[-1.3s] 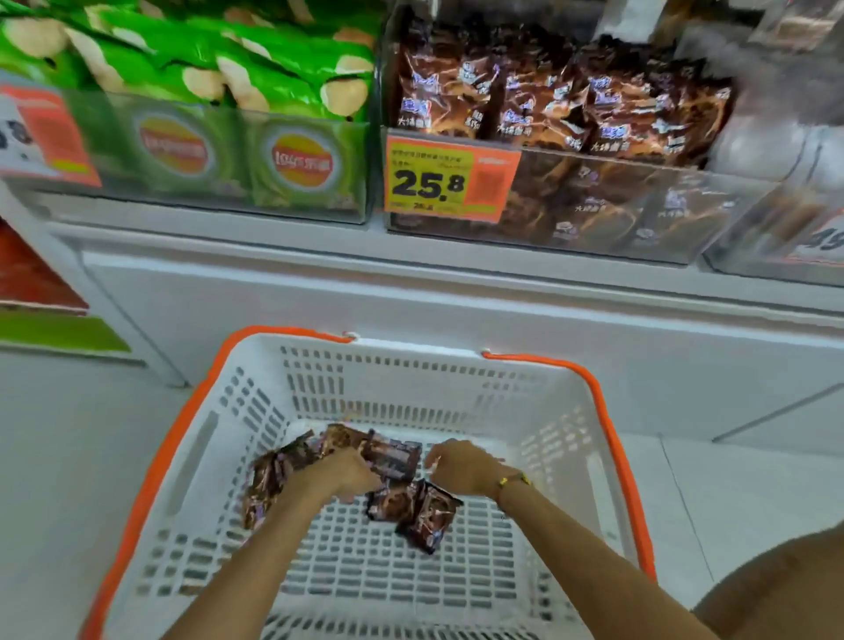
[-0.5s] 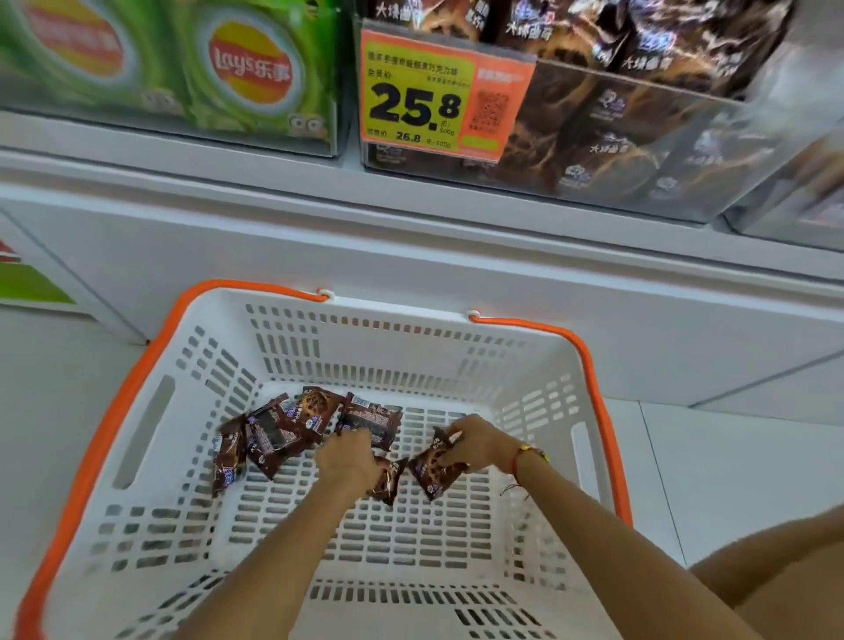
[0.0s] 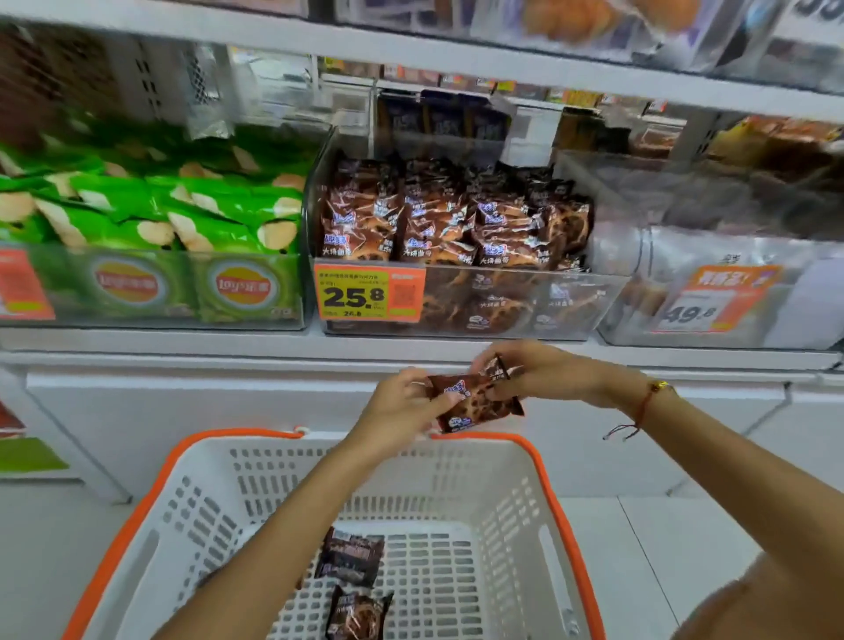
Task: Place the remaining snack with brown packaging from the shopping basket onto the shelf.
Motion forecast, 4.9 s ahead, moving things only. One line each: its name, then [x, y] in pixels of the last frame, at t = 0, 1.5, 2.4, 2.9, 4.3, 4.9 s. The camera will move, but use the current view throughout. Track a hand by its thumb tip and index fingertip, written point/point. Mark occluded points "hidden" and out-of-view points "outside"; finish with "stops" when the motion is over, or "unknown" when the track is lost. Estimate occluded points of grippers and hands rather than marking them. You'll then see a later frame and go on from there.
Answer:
brown cookie packet: [475, 399] [590, 229] hidden hidden hidden hidden
brown cookie packet: [357, 616] [357, 616] [357, 616] [355, 597] [638, 154] [589, 208]
left hand: [457, 394]/[446, 380] [572, 228]/[570, 199] [371, 434]/[372, 424] [340, 604]/[333, 620] [537, 202]/[525, 185] [581, 213]/[567, 195]
right hand: [489, 389]/[473, 376] [630, 231]/[622, 198] [426, 453]/[416, 451] [362, 608]/[369, 573] [622, 169]/[633, 143] [573, 229]/[570, 202]

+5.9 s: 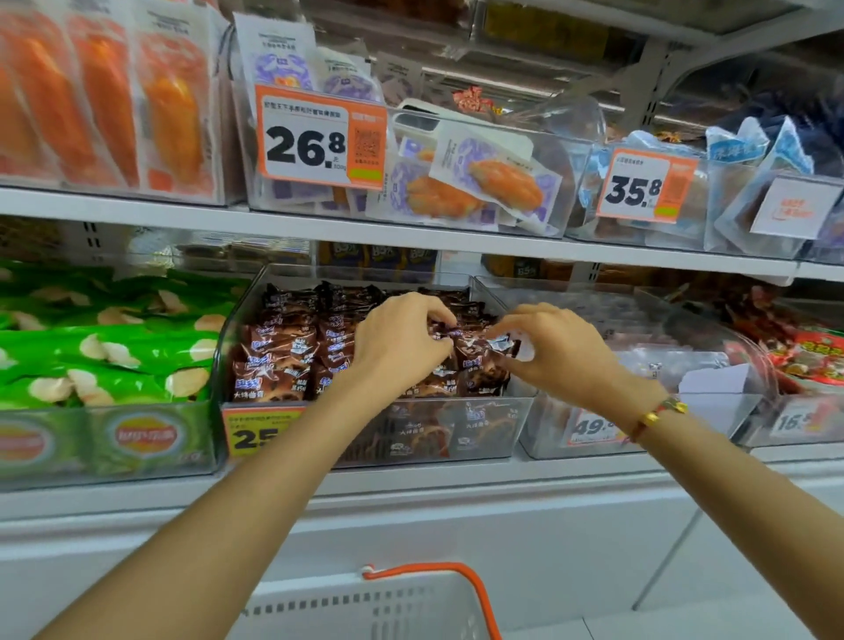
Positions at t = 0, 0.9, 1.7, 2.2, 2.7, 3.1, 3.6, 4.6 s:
brown cookie packet: hidden outside outside [371, 538] [475, 376] [492, 350] [486, 368] hidden
left hand: [454, 334]/[460, 318] outside outside [359, 539]/[337, 502] [463, 395]/[466, 376] [490, 346]/[487, 340] [477, 363]/[473, 350] [227, 624]/[243, 617]
right hand: [491, 355]/[482, 332] outside outside [381, 522]/[364, 544] [487, 380]/[471, 376] [505, 346]/[515, 287] [511, 380]/[510, 357] [322, 614]/[316, 605]

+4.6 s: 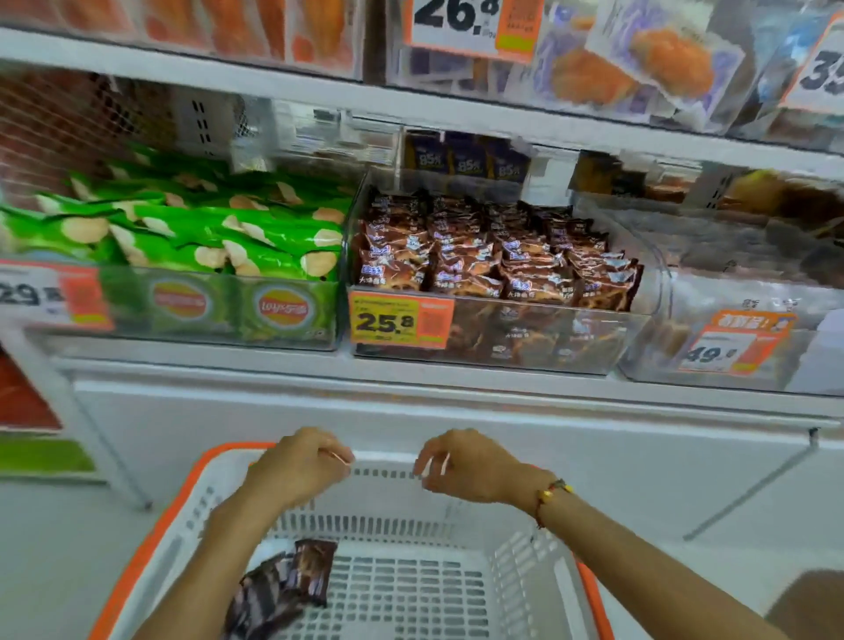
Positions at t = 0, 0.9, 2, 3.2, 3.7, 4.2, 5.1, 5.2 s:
brown cookie packet: [313, 570] [314, 578] [668, 245] [601, 286] hidden hidden hidden hidden
brown cookie packet: [269, 591] [269, 591] [269, 591] [269, 591] [269, 591] [259, 592] [453, 466] [475, 418]
left hand: [342, 474]/[356, 471] [311, 574]/[300, 590] [635, 256]/[650, 225] [598, 293]/[595, 270] [337, 451]/[351, 450] [239, 609]/[248, 628] [431, 454]/[425, 449] [452, 405]/[447, 394]
right hand: [419, 480]/[412, 473] [328, 578]/[329, 574] [661, 250]/[665, 219] [622, 313]/[606, 285] [423, 423]/[408, 422] [276, 610]/[275, 618] [448, 465]/[446, 465] [474, 409]/[477, 399]

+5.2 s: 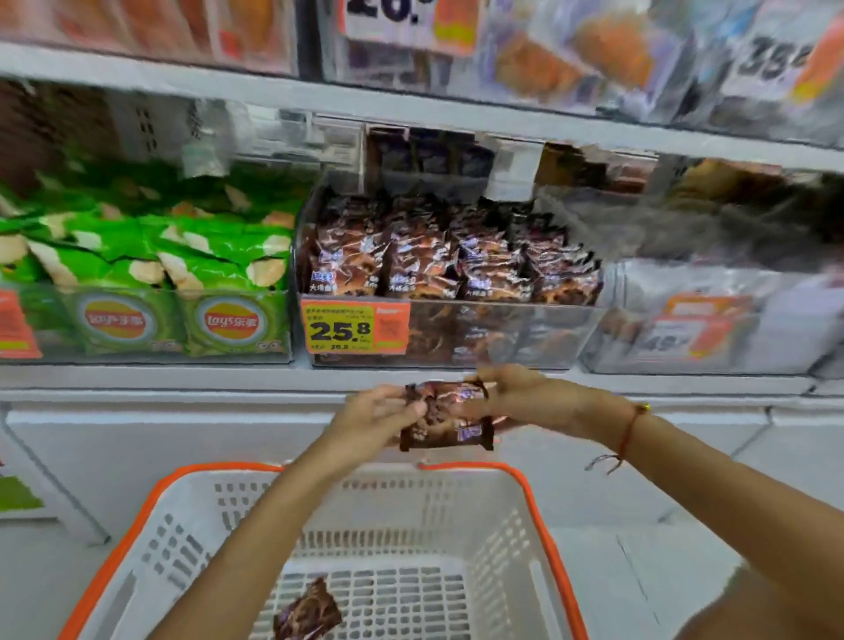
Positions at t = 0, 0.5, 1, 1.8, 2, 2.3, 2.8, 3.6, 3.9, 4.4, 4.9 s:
brown cookie packet: [447, 416] [593, 247] [658, 250] [405, 228] [378, 206] [376, 214] [360, 212] [353, 181] [352, 191] stops
left hand: [422, 404]/[418, 393] [556, 289]/[538, 261] [556, 266]/[559, 258] [377, 234]/[375, 221] [350, 214]/[347, 205] [343, 218]/[351, 214] [312, 194]/[303, 167] [312, 207]/[307, 183] [312, 207]/[305, 183] [314, 208]/[308, 186] [269, 239]/[271, 234]
right hand: [444, 407]/[450, 396] [583, 266]/[568, 253] [655, 249]/[676, 228] [422, 228]/[429, 191] [387, 222]/[391, 189] [392, 229]/[393, 204] [374, 203]/[372, 183] [349, 199]/[345, 159] [360, 202]/[345, 168] [363, 203]/[347, 169] [365, 265]/[345, 242]

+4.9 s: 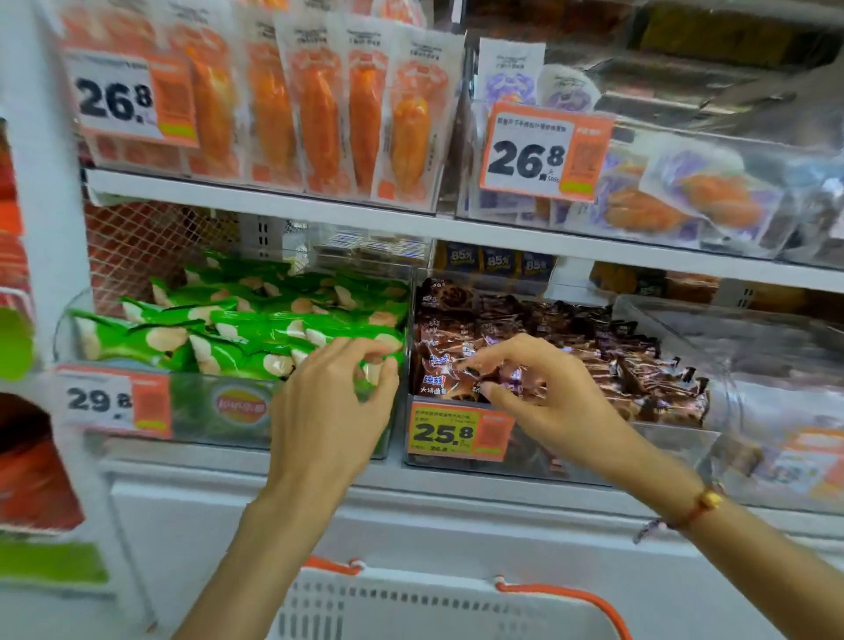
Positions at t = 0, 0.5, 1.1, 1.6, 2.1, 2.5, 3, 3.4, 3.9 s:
brown cookie packet: hidden outside outside [442, 599] [608, 411] [753, 379] [744, 401] [701, 397] [692, 400]
left hand: [397, 355]/[395, 348] outside outside [429, 604]/[428, 589] [581, 424]/[586, 384] [664, 407]/[660, 369] [664, 386]/[649, 377] [688, 383]/[680, 373] [681, 412]/[683, 375]
right hand: [480, 382]/[464, 361] outside outside [449, 601]/[442, 586] [604, 428]/[606, 414] [760, 384]/[760, 372] [742, 412]/[750, 385] [693, 414]/[701, 392] [712, 422]/[698, 386]

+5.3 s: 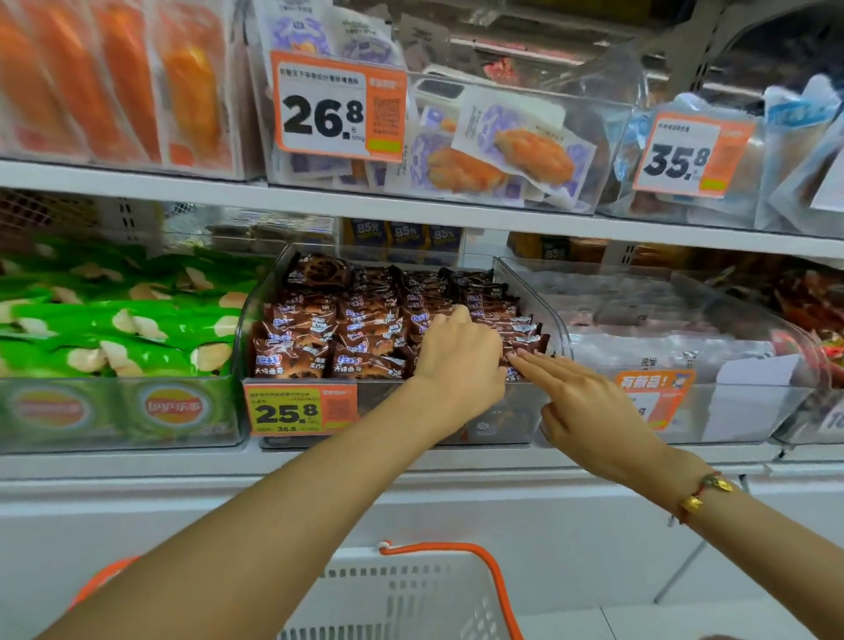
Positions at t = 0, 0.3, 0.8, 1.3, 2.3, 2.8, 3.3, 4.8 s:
brown cookie packet: outside outside outside outside [232, 550] [276, 326] [302, 264] [296, 272]
left hand: [511, 358]/[495, 348] [465, 378]/[477, 347] outside outside [229, 534]/[243, 513] [269, 311]/[266, 285] [287, 265]/[271, 249] [333, 320]/[339, 292]
right hand: [552, 403]/[511, 355] [527, 388]/[497, 349] [242, 635]/outside outside [275, 540]/[287, 485] [308, 339]/[322, 298] [308, 269]/[327, 266] [350, 334]/[355, 306]

